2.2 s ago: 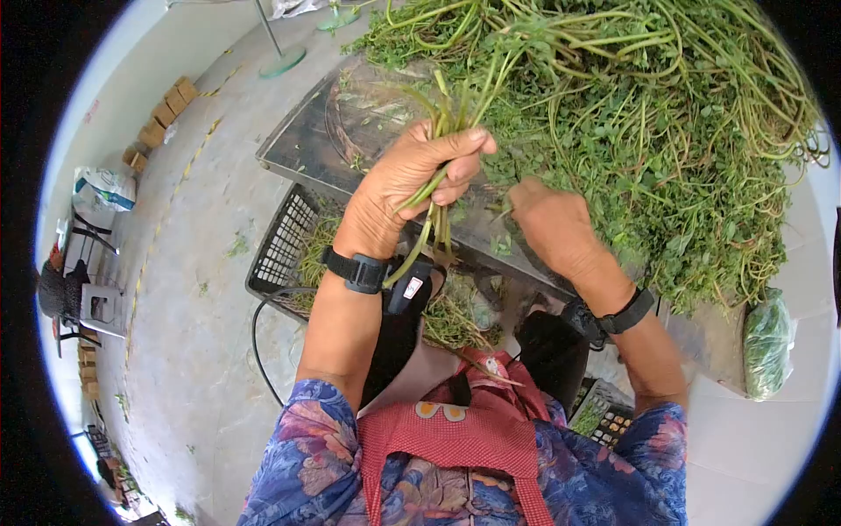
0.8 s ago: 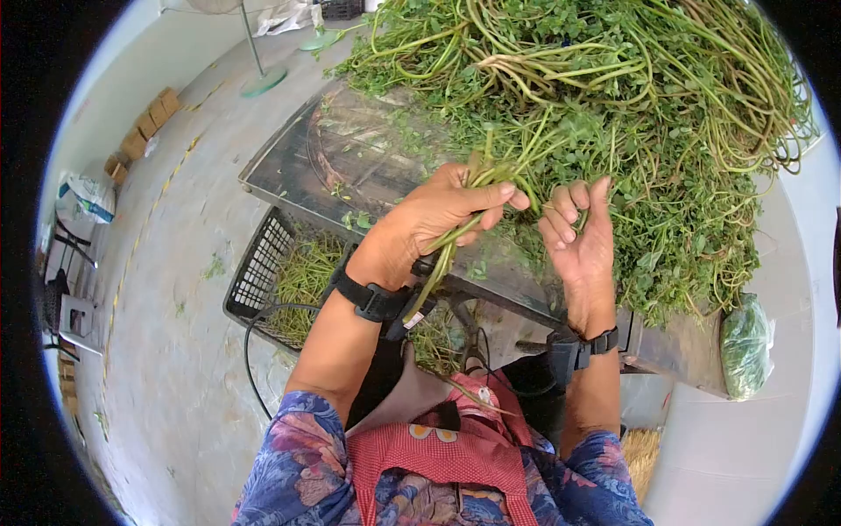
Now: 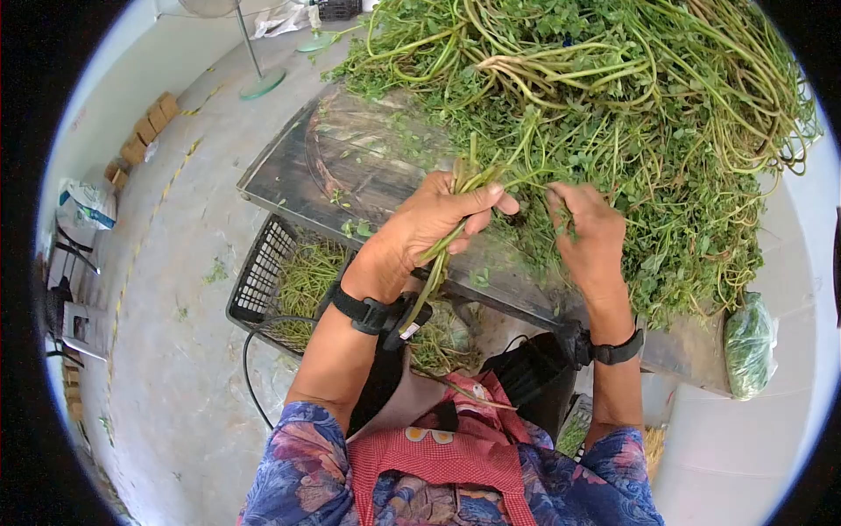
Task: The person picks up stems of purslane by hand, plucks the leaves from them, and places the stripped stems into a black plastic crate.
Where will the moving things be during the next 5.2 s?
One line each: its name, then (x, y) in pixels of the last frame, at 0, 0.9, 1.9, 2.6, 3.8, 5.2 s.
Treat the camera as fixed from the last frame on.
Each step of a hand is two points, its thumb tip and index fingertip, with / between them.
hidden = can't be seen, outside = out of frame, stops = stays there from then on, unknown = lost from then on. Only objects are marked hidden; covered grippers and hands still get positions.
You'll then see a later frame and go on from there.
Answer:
bunch of stripped purslane stems: (460, 210) (470, 228) (472, 234) (474, 234) (487, 235) (460, 217)
handful of plucked purslane leaves: (568, 224) (599, 223) (610, 201) (618, 220) (653, 222) (525, 331)
left hand: (503, 191)/(508, 211) (515, 217)/(514, 241) (519, 226)/(512, 250) (524, 228)/(515, 250) (532, 224)/(525, 249) (495, 180)/(496, 206)
right hand: (556, 209)/(554, 186) (592, 218)/(575, 181) (591, 192)/(593, 175) (611, 183)/(597, 179) (653, 214)/(648, 215) (509, 312)/(510, 290)

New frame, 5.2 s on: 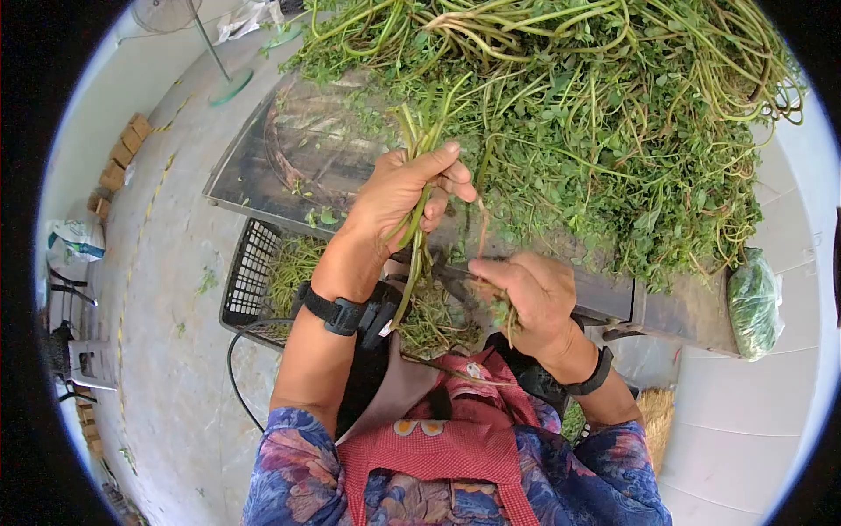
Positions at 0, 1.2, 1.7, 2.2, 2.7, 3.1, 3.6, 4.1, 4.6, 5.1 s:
bunch of stripped purslane stems: (420, 191) (418, 201) (382, 189) (350, 173) (392, 186) (393, 185) (401, 175) (406, 194) (409, 187) (417, 193)
forked purslane stem with pink root: (482, 178) (450, 180) (403, 173) (366, 164) (416, 168) (415, 167) (447, 231) stops
handful of plucked purslane leaves: (505, 310) (639, 395) hidden hidden hidden hidden hidden hidden hidden hidden
thin leafy purslane sprig: hidden hidden hidden hidden (469, 182) (478, 182) (546, 131) (489, 179) (464, 166) (471, 176)
left hand: (454, 145)/(460, 174) (456, 163)/(470, 178) (419, 141)/(439, 153) (369, 117)/(394, 119) (426, 146)/(430, 151) (428, 147)/(431, 152) (436, 144)/(438, 154) (456, 154)/(461, 165) (456, 148)/(471, 154) (465, 155)/(473, 159)
right hand: (486, 290)/(481, 266) (627, 391)/(635, 384) (518, 316)/(513, 296) (472, 180)/(463, 167) (512, 177)/(503, 167) (517, 183)/(509, 174) (569, 157)/(566, 151) (516, 183)/(518, 171) (514, 157)/(486, 143) (473, 175)/(468, 186)

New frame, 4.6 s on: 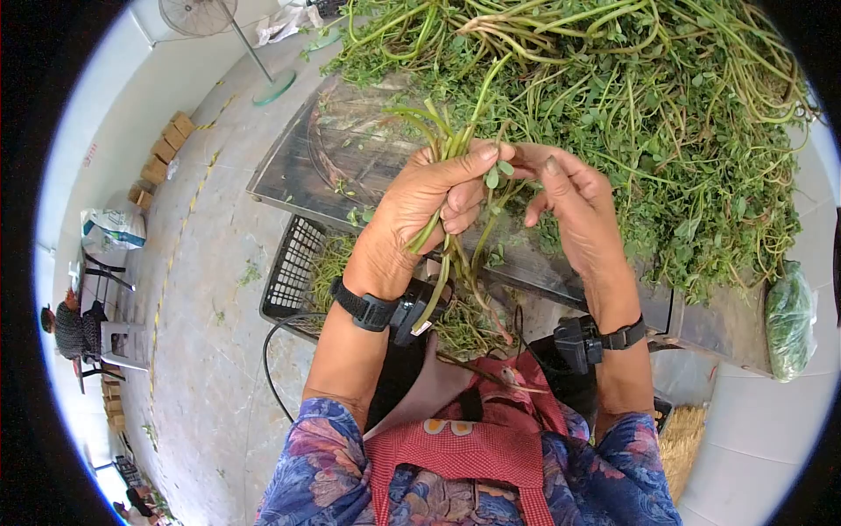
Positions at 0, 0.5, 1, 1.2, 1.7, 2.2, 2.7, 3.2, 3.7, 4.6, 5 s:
bunch of stripped purslane stems: (447, 188) (455, 194) (460, 193) (452, 188) (459, 191) (454, 191) (461, 189) (469, 188) (486, 193) (470, 190) (462, 190)
thin leafy purslane sprig: (501, 168) (508, 178) (519, 206) (515, 195) (504, 203) (537, 248) hidden hidden hidden hidden hidden
left hand: (492, 150)/(508, 156) (502, 157)/(510, 161) (507, 161)/(515, 164) (495, 148)/(501, 153) (496, 150)/(506, 158) (492, 149)/(502, 157) (497, 150)/(512, 156) (513, 156)/(516, 161) (530, 170)/(527, 175) (509, 165)/(514, 174) (502, 158)/(508, 170)
right hand: (549, 159)/(523, 145) (511, 178)/(506, 188) (518, 176)/(512, 182) (554, 165)/(545, 169) (525, 180)/(512, 176) (553, 190)/(527, 212) (549, 163)/(539, 164) (564, 128)/(523, 119) (541, 154)/(520, 155) (538, 166)/(525, 144) (592, 131)/(577, 131)

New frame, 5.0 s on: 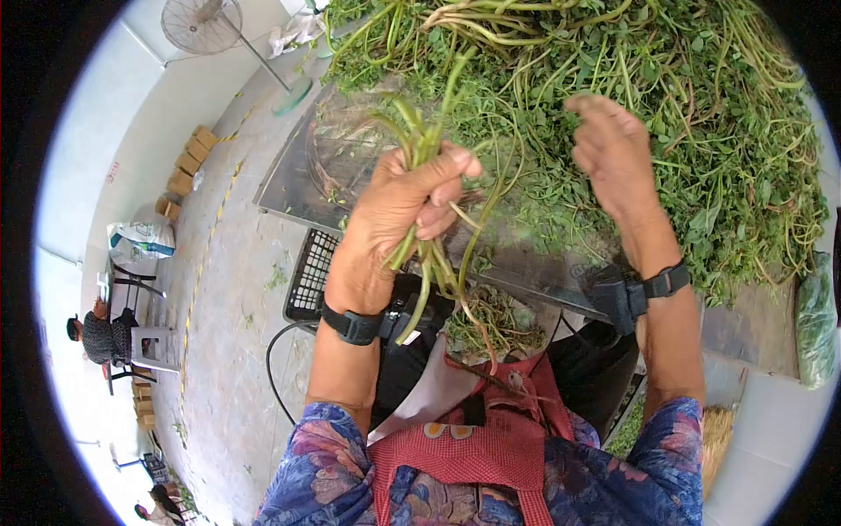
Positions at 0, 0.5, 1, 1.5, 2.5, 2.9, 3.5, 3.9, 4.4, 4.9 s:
bunch of stripped purslane stems: (423, 195) (275, 193) (293, 271) hidden hidden hidden hidden hidden hidden hidden
forked purslane stem with pink root: (481, 224) (481, 224) (481, 224) (487, 223) (490, 207) (477, 208) (487, 197) (502, 187) (496, 183) (482, 196)
left hand: (462, 155)/(474, 168) (286, 149)/(298, 164) (305, 253)/(305, 263) (334, 284)/(316, 276) (504, 169)/(508, 176) (490, 163)/(495, 166) (456, 131)/(475, 137) (456, 131)/(477, 132) (438, 122)/(454, 124) (460, 140)/(471, 154)
right hand: (577, 113)/(560, 115) (546, 131)/(533, 135) (527, 141)/(538, 149) (511, 153)/(533, 159) (537, 130)/(525, 133) (512, 146)/(506, 136) (538, 146)/(517, 156) (491, 192)/(498, 187) (488, 202)/(502, 195) (486, 215)/(493, 204)

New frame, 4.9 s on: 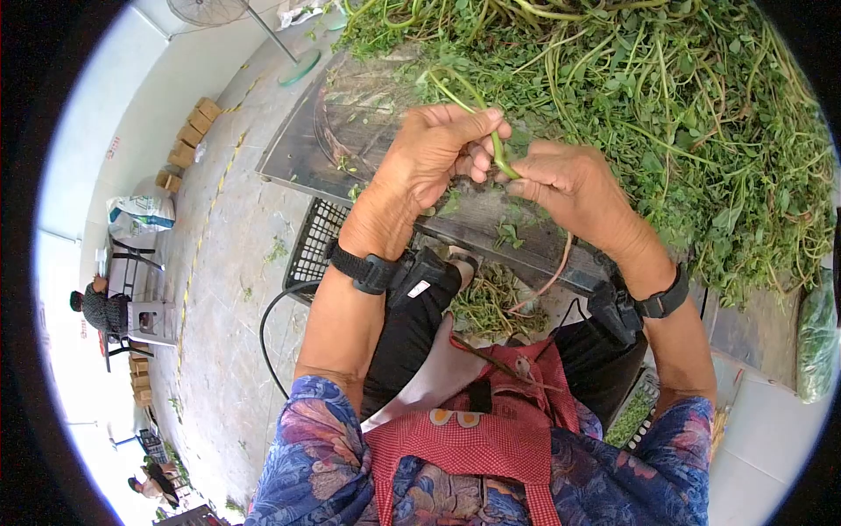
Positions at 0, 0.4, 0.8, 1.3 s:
forked purslane stem with pink root: (510, 171) (526, 154) (501, 160) (497, 131)
left hand: (491, 109)/(501, 126) (512, 125)/(515, 143) (508, 127)/(508, 151) (502, 115)/(512, 134)
right hand: (515, 192)/(523, 180) (518, 173)/(531, 172) (504, 196)/(517, 190) (515, 279)/(512, 270)

